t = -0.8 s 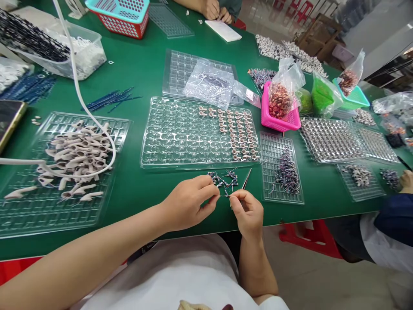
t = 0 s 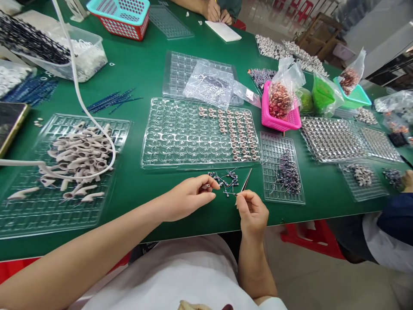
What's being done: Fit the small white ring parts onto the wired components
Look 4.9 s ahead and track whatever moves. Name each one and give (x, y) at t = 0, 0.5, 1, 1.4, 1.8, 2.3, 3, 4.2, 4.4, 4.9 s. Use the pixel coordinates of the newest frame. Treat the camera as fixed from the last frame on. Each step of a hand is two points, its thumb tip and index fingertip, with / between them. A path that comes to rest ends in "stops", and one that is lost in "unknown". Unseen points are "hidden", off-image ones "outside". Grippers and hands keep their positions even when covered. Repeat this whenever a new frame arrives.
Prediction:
white plastic earbud shell: hidden (219, 189) (220, 190) (220, 190) (222, 193) (223, 193) (224, 195) stops
left hand: (214, 192)/(217, 194) (218, 191)/(227, 192) (218, 190)/(226, 194) (220, 190)/(223, 193) (221, 194)/(223, 193) (221, 194)/(223, 195) (222, 196)/(225, 196) (222, 198)/(225, 195) (223, 203)/(224, 194) (218, 196)/(217, 200)
right hand: (239, 197)/(237, 199) (239, 200)/(238, 200) (236, 201)/(235, 199) (234, 201)/(233, 201) (232, 201)/(230, 201) (231, 200)/(230, 202) (228, 202)/(228, 193) (228, 203)/(227, 200) (232, 200)/(231, 203) (231, 200)/(231, 206)

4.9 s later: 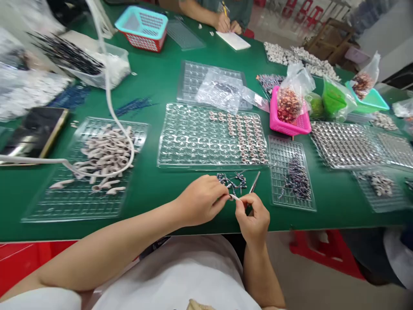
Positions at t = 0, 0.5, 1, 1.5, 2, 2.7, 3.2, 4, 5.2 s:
white plastic earbud shell: (235, 198) (141, 147) hidden hidden hidden hidden hidden hidden hidden
thin dark wired component: hidden hidden hidden hidden hidden (242, 190) (226, 199) (230, 199) (236, 201)
white plastic earbud shell: hidden hidden hidden hidden (222, 117) (227, 184) hidden hidden hidden
left hand: (228, 196)/(227, 200) (131, 148)/(135, 153) (135, 123)/(136, 122) (216, 119)/(214, 114) (221, 118)/(219, 120) (227, 185)/(227, 187) (226, 190)/(223, 195) (231, 197)/(224, 201) (225, 199)/(226, 204)
right hand: (240, 201)/(240, 207) (236, 207)/(234, 203) (236, 206)/(232, 206) (236, 206)/(233, 207) (248, 204)/(244, 203) (249, 192)/(246, 194) (234, 203)/(231, 200) (234, 204)/(234, 200) (244, 202)/(242, 210)

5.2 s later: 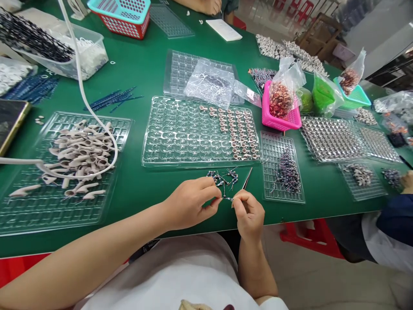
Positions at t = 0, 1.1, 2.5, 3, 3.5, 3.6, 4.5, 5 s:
thin dark wired component: (228, 198) (233, 193) (234, 191) (232, 191) (231, 192) stops
left hand: (216, 197)/(217, 202) (219, 186)/(224, 183) (224, 188)/(223, 187) (225, 189)/(222, 189) stops
right hand: (236, 199)/(234, 207) (240, 199)/(238, 200) (242, 201)/(240, 199) (237, 201)/(237, 198) (235, 201)/(235, 199) stops

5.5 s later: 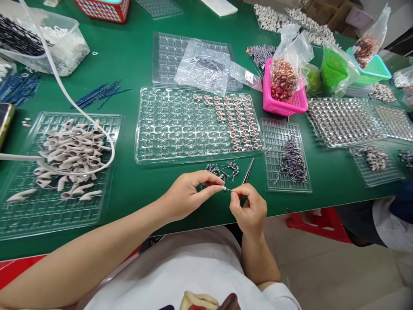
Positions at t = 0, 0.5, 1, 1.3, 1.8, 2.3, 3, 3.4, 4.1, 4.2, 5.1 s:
white plastic earbud shell: (224, 188) (224, 188) (224, 189) (225, 189) (226, 192) (227, 189) (226, 188) (224, 191) (30, 143) (61, 132) hidden
left hand: (222, 186)/(224, 187) (222, 186)/(224, 188) (222, 188)/(224, 188) (222, 189)/(224, 190) (222, 192)/(227, 192) (223, 189)/(226, 186) (216, 188)/(220, 190) (217, 190)/(217, 195) (48, 138)/(53, 138) (79, 133)/(78, 128) (202, 97)/(198, 98)
right hand: (235, 194)/(233, 198) (233, 194)/(231, 197) (229, 194)/(227, 195) (230, 195)/(227, 191) (229, 197)/(227, 191) (231, 193)/(229, 194) (233, 192)/(231, 195) (234, 192)/(232, 198) (232, 196)/(229, 198) stops

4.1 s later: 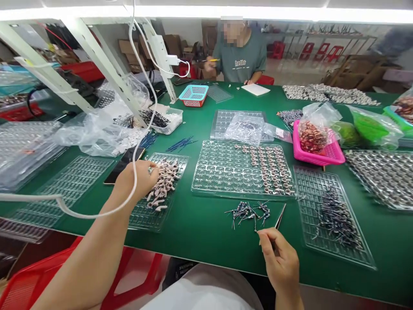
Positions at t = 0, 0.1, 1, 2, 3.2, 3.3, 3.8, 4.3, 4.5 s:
white plastic earbud shell: (151, 171) (163, 166) hidden hidden hidden hidden hidden hidden hidden
thin dark wired component: hidden hidden hidden (255, 221) (254, 228) (254, 229) (255, 228) (258, 228) (260, 229)
left hand: (159, 169)/(158, 168) (171, 167)/(169, 164) (240, 147)/(237, 148) (241, 210)/(246, 208) (254, 226)/(247, 231) (254, 227)/(247, 231) (252, 224)/(246, 230) (248, 223)/(247, 230) (247, 216)/(245, 222)
right hand: (262, 237)/(259, 239) (262, 237)/(258, 239) (264, 236)/(259, 239) (264, 221)/(260, 222) (259, 235)/(258, 228) (258, 235)/(258, 230) (261, 235)/(259, 236) (265, 234)/(263, 237) (268, 234)/(265, 235)

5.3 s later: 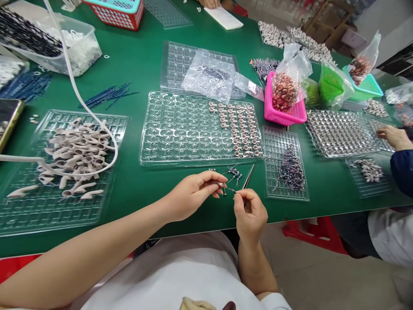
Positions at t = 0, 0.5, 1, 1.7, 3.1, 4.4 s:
white plastic earbud shell: (219, 184) (222, 187) (224, 191) (223, 190) (227, 195) (224, 194)
left hand: (220, 185)/(227, 183) (219, 190)/(229, 183) (219, 191)/(231, 186) (218, 191)/(230, 187) (221, 196)/(236, 192) (223, 197)/(235, 188)
right hand: (238, 196)/(236, 197) (234, 196)/(232, 197) (232, 196)/(230, 198) (231, 197)/(229, 199) (232, 200)/(231, 197) (230, 201)/(230, 199)

